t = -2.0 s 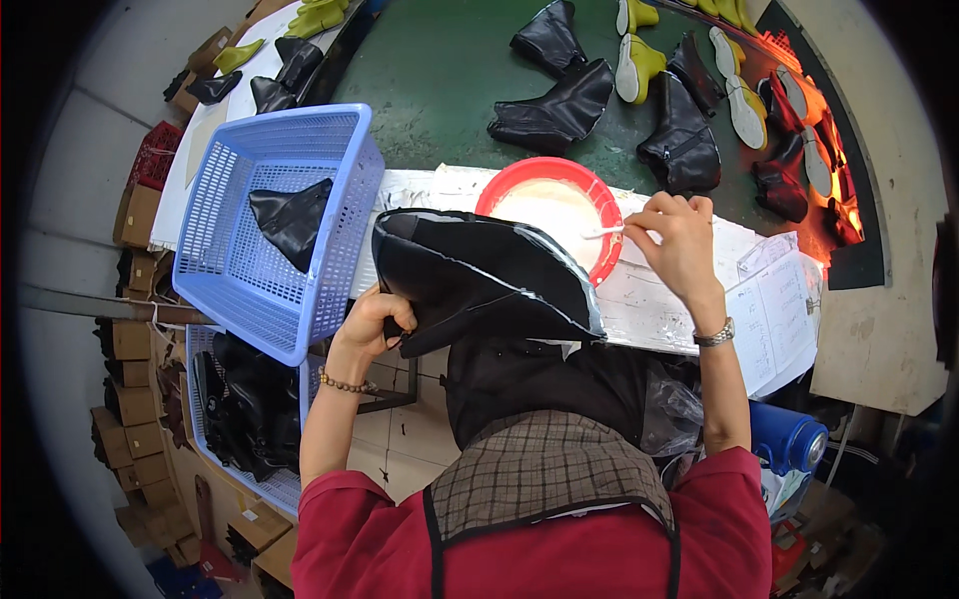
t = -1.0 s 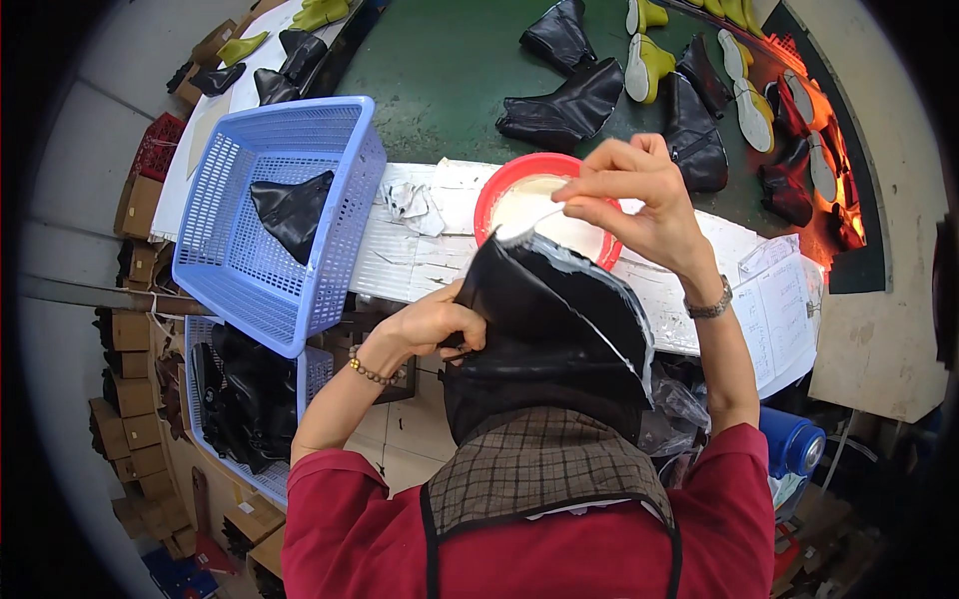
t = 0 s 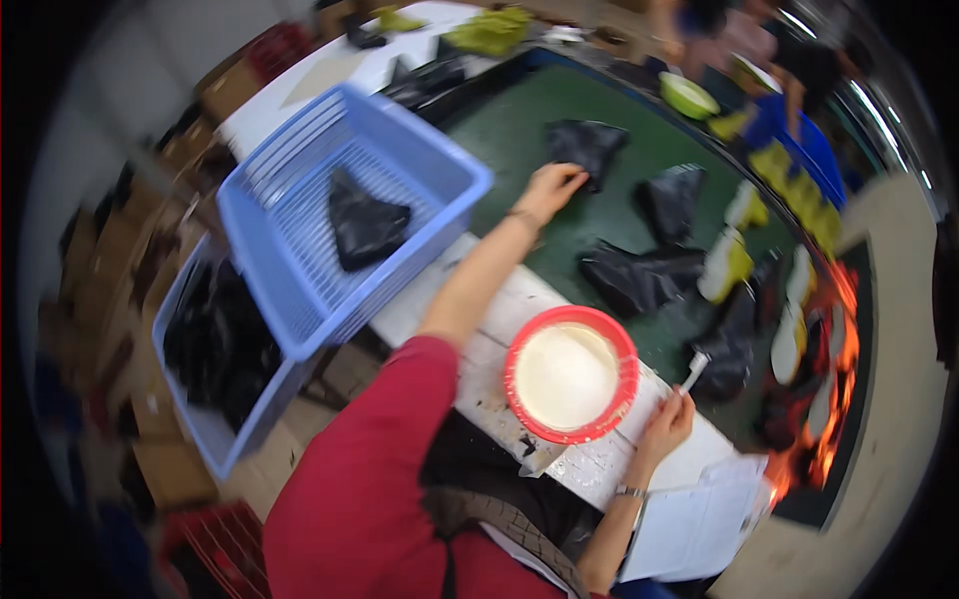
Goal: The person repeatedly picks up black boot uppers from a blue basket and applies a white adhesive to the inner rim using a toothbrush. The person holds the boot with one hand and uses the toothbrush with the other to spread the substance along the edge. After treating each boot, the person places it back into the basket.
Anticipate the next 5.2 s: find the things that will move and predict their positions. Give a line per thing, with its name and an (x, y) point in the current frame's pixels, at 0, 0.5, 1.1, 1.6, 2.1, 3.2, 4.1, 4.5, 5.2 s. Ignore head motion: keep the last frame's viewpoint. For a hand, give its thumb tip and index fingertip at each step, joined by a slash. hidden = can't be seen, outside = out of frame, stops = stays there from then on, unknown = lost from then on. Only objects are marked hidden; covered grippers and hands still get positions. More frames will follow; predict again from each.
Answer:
white and purple toothbrush: (688, 383) (688, 368) (679, 368) (679, 367) (676, 380) (636, 411) (629, 442) (633, 445) (522, 444)
black boot upper: (584, 150) (585, 112) stops
black boot upper: hidden (155, 354) (177, 317) (120, 295) (411, 460) (522, 467) (539, 484) (538, 489) (610, 438)
left hand: (559, 177)/(554, 165) (337, 284)/(353, 268) (161, 339)/(156, 333) (116, 337)/(109, 327) (357, 423)/(382, 402) (500, 426)/(501, 411) (519, 435)/(526, 415) (520, 439)/(534, 412) (555, 342)/(548, 268)
right hand: (670, 386)/(667, 379) (681, 381)/(680, 373) (676, 378)/(667, 384) (677, 374)/(668, 382) (622, 401)/(641, 357) (638, 421)/(645, 416) (633, 453)/(643, 441) (635, 455)/(641, 443) (512, 464)/(537, 413)

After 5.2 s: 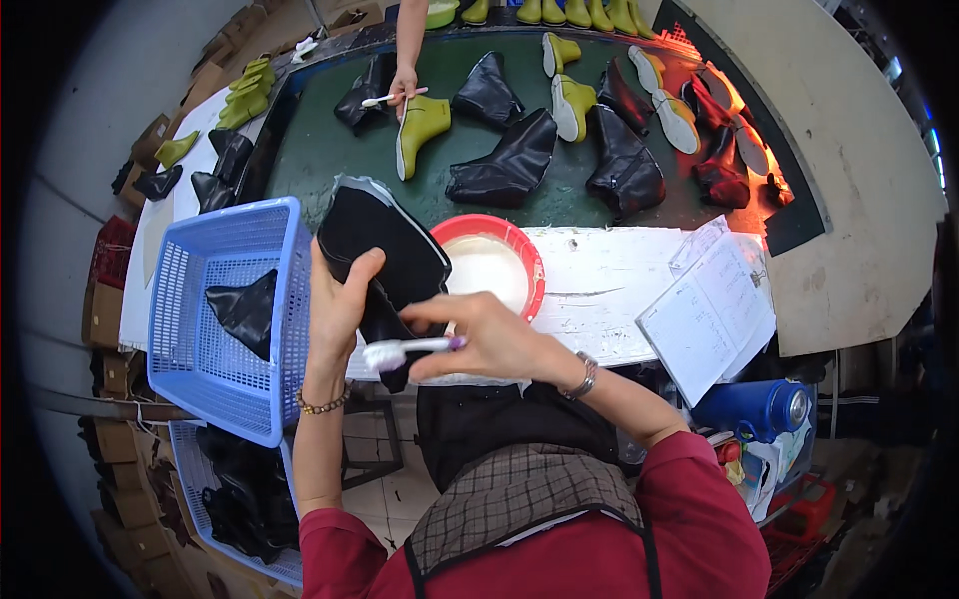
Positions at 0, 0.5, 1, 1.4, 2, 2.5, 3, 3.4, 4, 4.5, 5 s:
white and purple toothbrush: (420, 346) (454, 307) (519, 259) (505, 225) (498, 291) (503, 291) (515, 260) (494, 268) (488, 266) (478, 268) (438, 280)
black boot upper: (382, 262) (376, 276) (393, 284) (425, 296) (372, 255) (366, 248) (358, 328) (364, 335) (401, 349) (423, 362) (448, 374)
left hand: (382, 256)/(348, 215) (418, 336)/(338, 272) (408, 359)/(354, 288) (427, 382)/(379, 306) (413, 324)/(327, 283) (377, 308)/(326, 264) (329, 399)/(344, 353) (321, 412)/(337, 355) (344, 420)/(364, 371) (361, 419)/(389, 384) (384, 418)/(416, 390)
right hand: (425, 368)/(412, 315) (467, 317)/(464, 282) (531, 268)/(534, 258) (520, 237)/(518, 217) (515, 295)/(511, 277) (518, 299)/(519, 288) (530, 265)/(534, 261) (509, 269)/(508, 254) (505, 263)/(501, 251) (496, 271)/(489, 260) (462, 277)/(452, 261)

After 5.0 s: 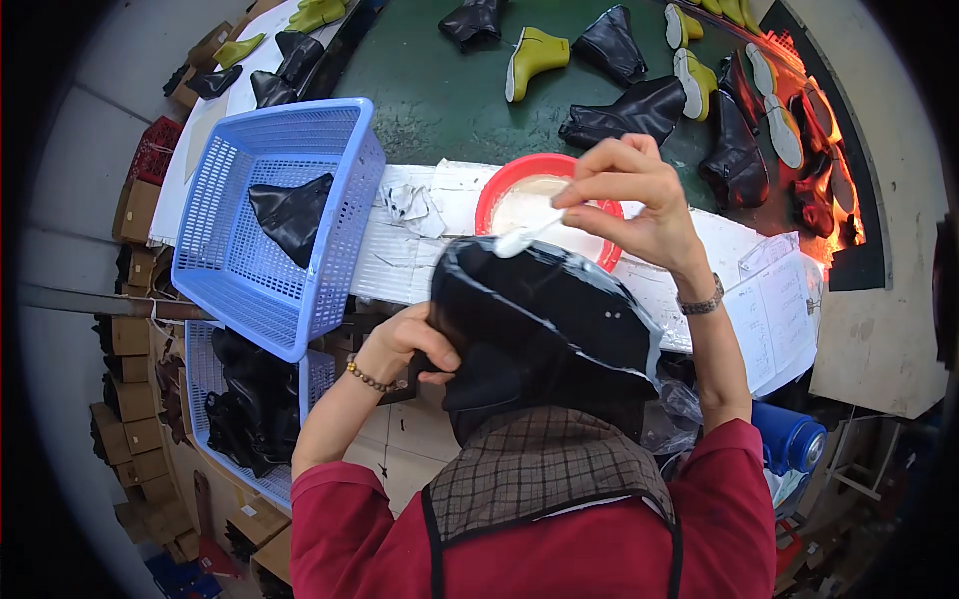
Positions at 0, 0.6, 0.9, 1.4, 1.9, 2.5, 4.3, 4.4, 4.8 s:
white and purple toothbrush: (548, 222) (640, 232) (630, 236) (663, 202) (594, 255) (484, 333) (562, 246) (562, 245) (564, 254)
black boot upper: (536, 329) (446, 155) (445, 69) (443, 97) stops
crumpled white rag: (412, 208) (412, 208) (412, 208) (408, 230) (385, 261) (300, 259) (398, 224) stops
left hand: (443, 361)/(484, 335) (426, 229)/(429, 180) (428, 110)/(425, 75) (412, 218)/(403, 200) (369, 226)/(399, 222) (271, 225)/(299, 239) (418, 211)/(425, 209) (430, 217)/(438, 216) (521, 215)/(488, 156)
right hand: (575, 225)/(571, 205) (652, 234)/(653, 229) (638, 240)/(641, 234) (660, 222)/(657, 216) (443, 303)/(452, 302) (496, 344)/(497, 349) (576, 265)/(550, 275) (578, 264)/(547, 277) (586, 263)/(548, 291)

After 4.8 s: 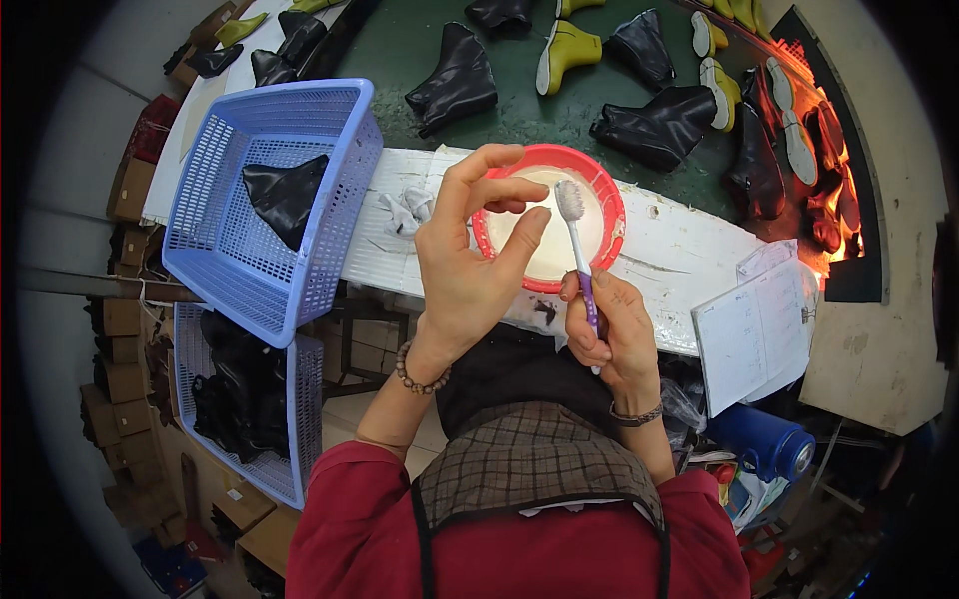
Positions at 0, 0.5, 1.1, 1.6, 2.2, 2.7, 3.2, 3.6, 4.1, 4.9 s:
white and purple toothbrush: (580, 258) (573, 275) (679, 225) (669, 216) (624, 176) (579, 167) (605, 220) (610, 231) (597, 233) (611, 183)
black boot upper: hidden hidden hidden (257, 335) (359, 324) (481, 338) (429, 281) (465, 291) (485, 285) (516, 185)
left hand: (542, 216)/(512, 152) (536, 212)/(523, 159) (328, 273)/(348, 269) (236, 308)/(224, 315) (270, 353)/(278, 314) (313, 310)/(318, 249) (427, 297)/(441, 279) (474, 287)/(464, 264) (491, 270)/(493, 239) (524, 303)/(427, 136)
right hand: (602, 269)/(562, 295) (597, 279)/(562, 312) (679, 223)/(671, 231) (670, 235)/(661, 237) (571, 231)/(574, 167) (518, 219)/(514, 219) (614, 228)/(615, 215) (626, 237)/(628, 228) (608, 241)/(610, 222) (549, 192)/(564, 221)

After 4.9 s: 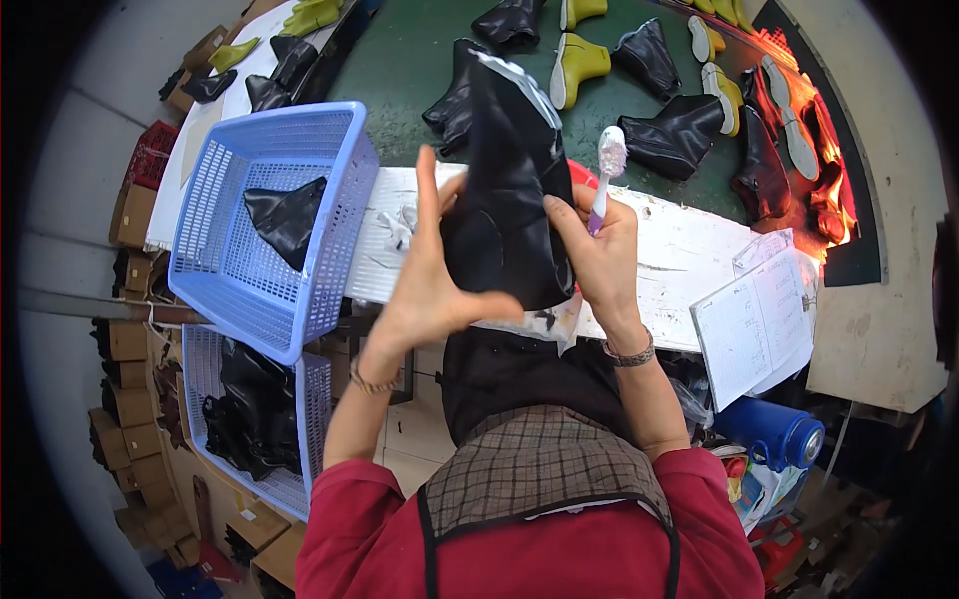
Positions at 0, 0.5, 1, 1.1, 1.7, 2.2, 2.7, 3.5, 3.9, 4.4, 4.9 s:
white and purple toothbrush: (602, 187) (604, 195) (612, 216) (602, 221) (633, 180) (601, 214) (566, 266) (556, 211) (575, 215) (538, 218) (581, 221)
black boot upper: (509, 195) (445, 203) (482, 191) (497, 197) (509, 211) (509, 194) (493, 166) (445, 265) (460, 276) (529, 315) (484, 282)
left hand: (523, 310)/(421, 151) (443, 279)/(400, 210) (454, 286)/(439, 200) (457, 295)/(451, 204) (466, 305)/(457, 218) (465, 273)/(456, 183) (456, 230)/(437, 156) (368, 285)/(366, 272) (385, 297)/(391, 261) (450, 330)/(480, 306) (411, 307)/(418, 280)
right hand: (543, 200)/(559, 227) (609, 215)/(613, 211) (620, 228)/(621, 215) (616, 231)/(617, 214) (638, 190)/(640, 179) (612, 227)/(616, 204) (579, 276)/(575, 262) (585, 217)/(582, 198) (595, 217)/(592, 202) (563, 214)/(560, 199) (590, 224)/(591, 207)

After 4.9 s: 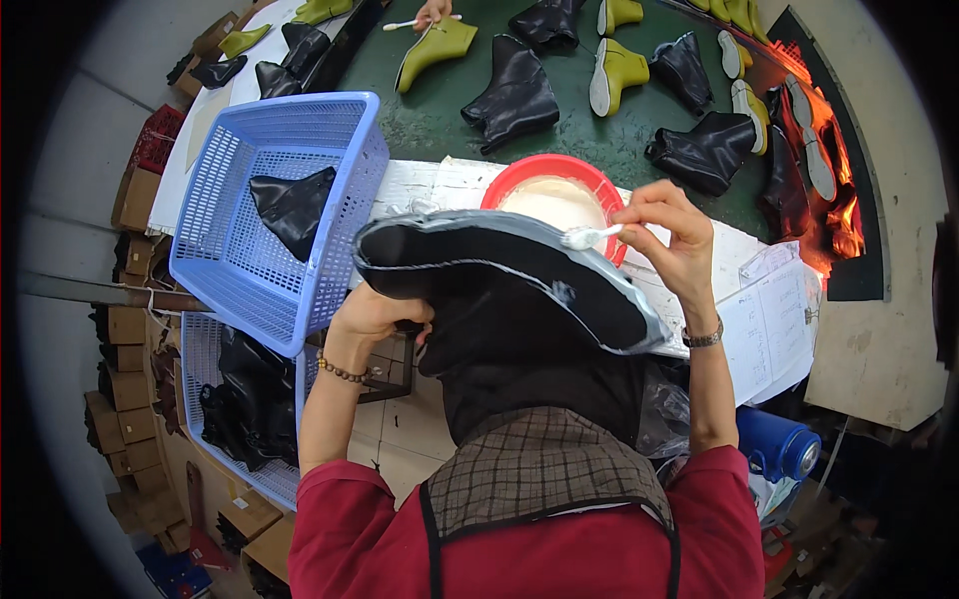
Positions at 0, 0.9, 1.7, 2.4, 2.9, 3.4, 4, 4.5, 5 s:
white and purple toothbrush: (608, 232) (664, 197) (675, 192) (672, 186) (672, 186) (673, 187) (533, 233) (611, 218) (621, 198)
black boot upper: (502, 288) (392, 13) (461, 7) stops
black boot upper: hidden hidden hidden hidden (230, 415) (173, 410) (465, 257) (429, 295) (484, 288)
left hand: (427, 312)/(435, 284) (393, 19)/(390, 25) (164, 157)/(182, 177) (245, 385)/(252, 388) (255, 406)/(242, 413) (169, 447)/(154, 428) (494, 331)/(460, 226) (444, 285)/(438, 254) (498, 286)/(497, 259)
right hand: (617, 236)/(620, 219) (663, 215)/(661, 208) (671, 204)/(671, 197) (667, 195)/(668, 190) (666, 194)/(667, 189) (671, 195)/(669, 190) (471, 286)/(489, 225) (624, 227)/(624, 219) (636, 213)/(634, 198)

